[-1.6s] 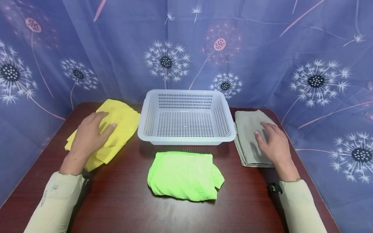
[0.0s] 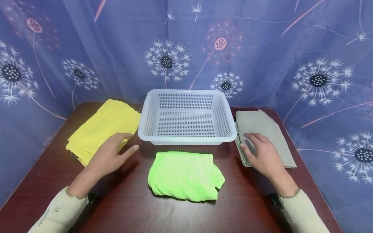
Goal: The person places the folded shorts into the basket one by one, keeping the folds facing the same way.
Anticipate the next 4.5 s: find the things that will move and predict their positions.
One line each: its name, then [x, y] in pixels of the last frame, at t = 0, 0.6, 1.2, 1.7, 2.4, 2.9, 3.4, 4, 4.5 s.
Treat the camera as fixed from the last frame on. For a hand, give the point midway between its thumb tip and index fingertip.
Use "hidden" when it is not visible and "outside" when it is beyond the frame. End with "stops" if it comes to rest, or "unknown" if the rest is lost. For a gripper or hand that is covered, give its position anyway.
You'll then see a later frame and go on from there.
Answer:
left hand: [137, 141] [148, 147] [156, 151] [161, 151] [166, 154] [168, 158] [168, 159] [168, 163] [168, 164]
right hand: [245, 140] [238, 144] [232, 147] [226, 150] [218, 153] [213, 155] [210, 156] [210, 161] [208, 164]

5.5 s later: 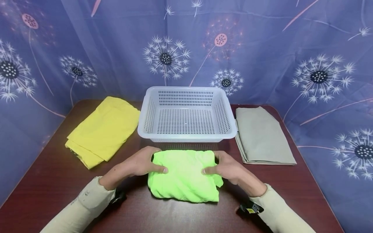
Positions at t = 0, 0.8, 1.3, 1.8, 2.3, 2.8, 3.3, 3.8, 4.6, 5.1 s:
folded neon green shorts: [185, 175] [187, 174] [187, 172] [188, 170] [189, 168] [189, 163] [190, 159] [191, 153] [190, 148] [191, 145]
left hand: [168, 166] [168, 166] [168, 164] [168, 162] [170, 156] [172, 147] [172, 147] [174, 143] [174, 137] [174, 135]
right hand: [204, 169] [205, 166] [206, 165] [207, 163] [208, 160] [210, 154] [210, 151] [212, 146] [211, 140] [212, 135]

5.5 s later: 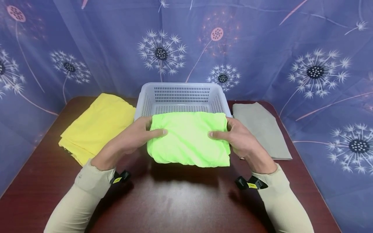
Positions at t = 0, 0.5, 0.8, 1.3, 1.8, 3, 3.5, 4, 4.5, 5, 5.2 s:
folded neon green shorts: [189, 139] [188, 135] [188, 133] [188, 130] [188, 127] [189, 120] [190, 117] [190, 113] [190, 111] stops
left hand: [171, 129] [170, 125] [170, 124] [170, 122] [171, 118] [172, 110] [173, 107] [173, 105] [172, 102] [172, 99] [172, 98]
right hand: [209, 129] [208, 126] [208, 123] [208, 121] [208, 118] [210, 111] [211, 109] [211, 105] [210, 102] stops

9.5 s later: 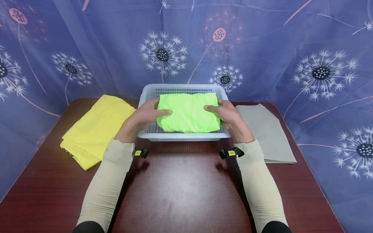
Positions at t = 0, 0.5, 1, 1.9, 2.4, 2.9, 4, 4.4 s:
folded neon green shorts: [188, 113] [188, 113] [186, 114] [186, 116] [186, 116] [185, 118] stops

